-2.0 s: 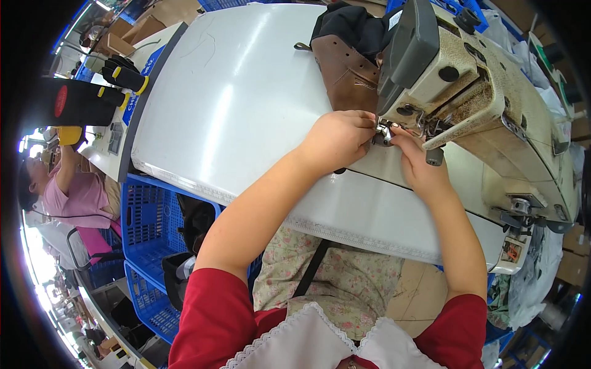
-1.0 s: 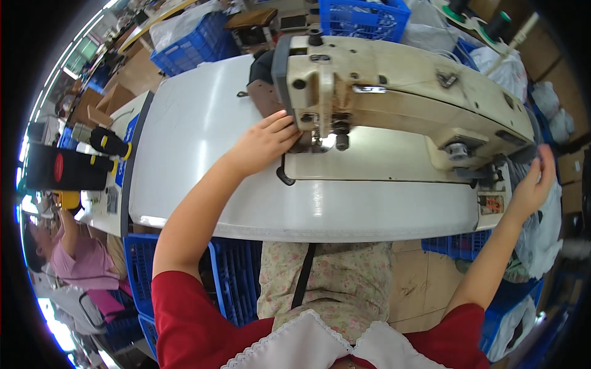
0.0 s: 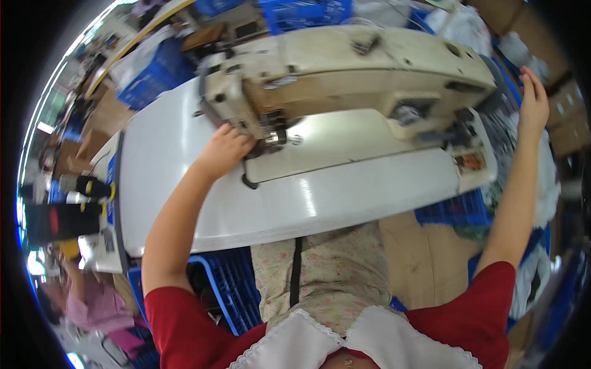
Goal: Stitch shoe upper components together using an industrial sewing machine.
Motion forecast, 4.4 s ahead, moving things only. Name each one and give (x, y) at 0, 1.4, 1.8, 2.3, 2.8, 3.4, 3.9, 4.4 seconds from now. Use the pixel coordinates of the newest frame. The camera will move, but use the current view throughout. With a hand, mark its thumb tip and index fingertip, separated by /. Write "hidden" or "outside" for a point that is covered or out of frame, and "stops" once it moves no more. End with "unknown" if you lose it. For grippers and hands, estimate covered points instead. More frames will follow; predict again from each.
brown shoe upper with black lining: (211, 109) (206, 143) (208, 142) (181, 154) (181, 152) (123, 191) (145, 235) (163, 258)
orange-handled thread snips: (469, 162) (236, 166) (276, 172) (262, 177) (241, 167) (262, 212) (224, 222) (210, 245)
left hand: (239, 152)/(251, 140) (265, 170)/(259, 140) (263, 171)/(257, 143) (214, 193)/(212, 167) (214, 193)/(210, 170) (118, 262)/(100, 238) (123, 311)/(109, 293) (127, 320)/(122, 311)
right hand: (526, 74)/(522, 67) (232, 165)/(256, 116) (264, 155)/(264, 135) (263, 183)/(260, 166) (256, 174)/(242, 158) (267, 220)/(255, 192) (231, 235)/(216, 210) (223, 257)/(203, 235)

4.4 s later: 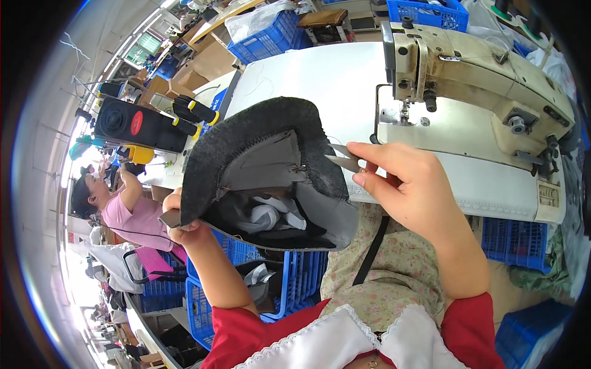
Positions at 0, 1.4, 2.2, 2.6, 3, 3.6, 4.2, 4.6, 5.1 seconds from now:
brown shoe upper with black lining: (266, 177) (272, 220) (258, 301) (260, 302) (258, 303) (260, 272) (255, 279) stops
orange-handled thread snips: (356, 161) (407, 226) (336, 295) (324, 303) (332, 289) (408, 231) (388, 177) (383, 146) (350, 117)
left hand: (188, 222)/(187, 213) (177, 235)/(191, 238) (197, 313)/(204, 317) (203, 313)/(209, 319) (195, 318)/(205, 318) (245, 267)/(240, 253) outside outside (410, 356)/(410, 361)
right hand: (364, 177)/(356, 148) (405, 230)/(392, 192) (366, 306)/(352, 287) (347, 312)/(338, 300) (356, 301)/(348, 287) (421, 211)/(415, 194) (397, 176)/(382, 156) (386, 149)/(369, 129) (351, 123)/(340, 110)

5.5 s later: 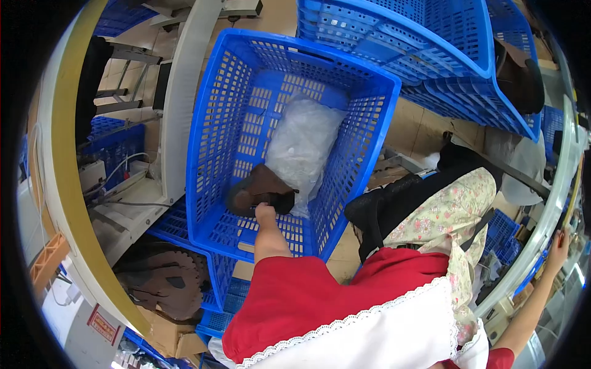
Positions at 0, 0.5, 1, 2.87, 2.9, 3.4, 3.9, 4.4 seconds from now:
brown shoe upper with black lining: (262, 192) (288, 63) (574, 143) (529, 281) (531, 277) (532, 270) (532, 289) (524, 292)
orange-handled thread snips: (561, 240) (512, 301) (457, 341) stops
left hand: (269, 206)/(267, 203) (219, 106)/(228, 92) unknown
right hand: (559, 234)/(564, 228) (519, 238)/(525, 231) (447, 334)/(453, 334) (523, 287)/(525, 272) (525, 282)/(527, 268) (519, 293)/(520, 282) (515, 321)/(524, 313) (510, 316)/(524, 309)

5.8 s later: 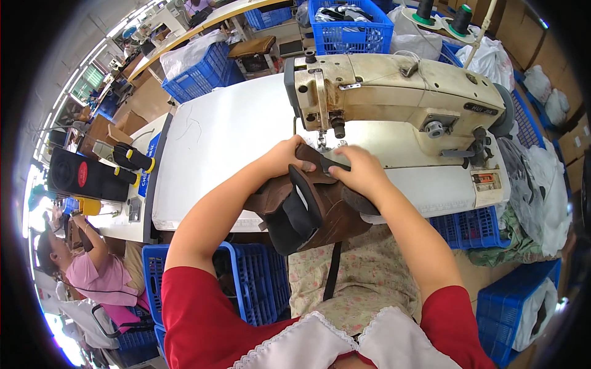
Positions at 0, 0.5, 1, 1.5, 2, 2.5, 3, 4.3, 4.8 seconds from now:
brown shoe upper with black lining: (309, 203) (307, 203) (312, 205) (309, 197) (311, 196) (298, 196) (320, 201) (311, 207) (299, 224)
left hand: (313, 169)/(303, 147) (305, 167)/(295, 147) (310, 201)/(311, 177) (312, 160)/(296, 164) (278, 221)/(276, 198) (271, 235)/(261, 203) (272, 229)/(261, 186) (247, 234)/(241, 209) (276, 205)/(275, 184)
right hand: (331, 166)/(338, 156) (325, 201)/(319, 188) (324, 202)/(318, 188) (337, 191)/(333, 172) (422, 179)/(421, 169) (331, 210)/(322, 193) (331, 230)/(320, 204) (374, 202)/(367, 189) (349, 212)/(345, 194)

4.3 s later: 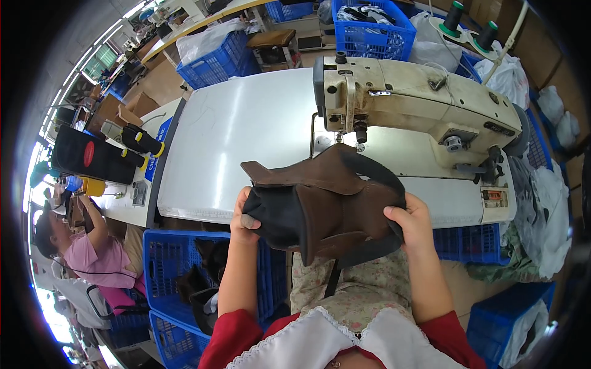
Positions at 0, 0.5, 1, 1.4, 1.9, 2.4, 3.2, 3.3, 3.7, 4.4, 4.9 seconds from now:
brown shoe upper with black lining: (325, 208) (313, 224) (314, 213) (314, 210) (320, 209) (323, 208) (327, 213) (327, 213) (326, 211) (325, 220) (316, 220)
left hand: (257, 229)/(253, 203) (291, 203)/(291, 181) (303, 214)/(323, 183) (301, 205)/(324, 182) (305, 194)/(320, 170) (316, 193)/(324, 172) (307, 199)/(322, 174) (305, 199)/(321, 172) (310, 196)/(325, 174) (292, 222)/(304, 188) (277, 217)/(282, 184)
right hand: (387, 209)/(382, 195) (363, 216)/(361, 198) (364, 212)/(361, 198) (349, 186)/(353, 182) (347, 185)/(353, 178) (354, 176)/(360, 166) (362, 178)/(362, 170) (361, 175)/(361, 168) (358, 181)/(362, 172) (325, 186)/(308, 158) (314, 186)/(300, 171)

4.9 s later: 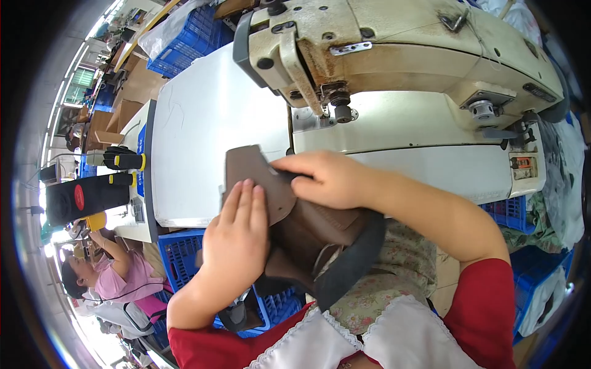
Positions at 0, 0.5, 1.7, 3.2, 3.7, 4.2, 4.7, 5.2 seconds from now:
brown shoe upper with black lining: (305, 226) (302, 224) (324, 195) (333, 197) (334, 185) (334, 180) (334, 176) (333, 175)
left hand: (258, 230)/(256, 190) (271, 221)/(277, 182) (300, 184)/(318, 147) (314, 186)/(331, 142) (314, 166)/(330, 129) (315, 158)/(331, 123) (306, 158)/(331, 121) (312, 154)/(330, 118)
right hand: (296, 185)/(277, 165) (316, 191)/(301, 168) (357, 151)/(353, 142) (360, 146)/(358, 147) (354, 129)/(352, 126) (351, 121)/(362, 117) (357, 118)/(354, 113) (357, 118)/(353, 113)

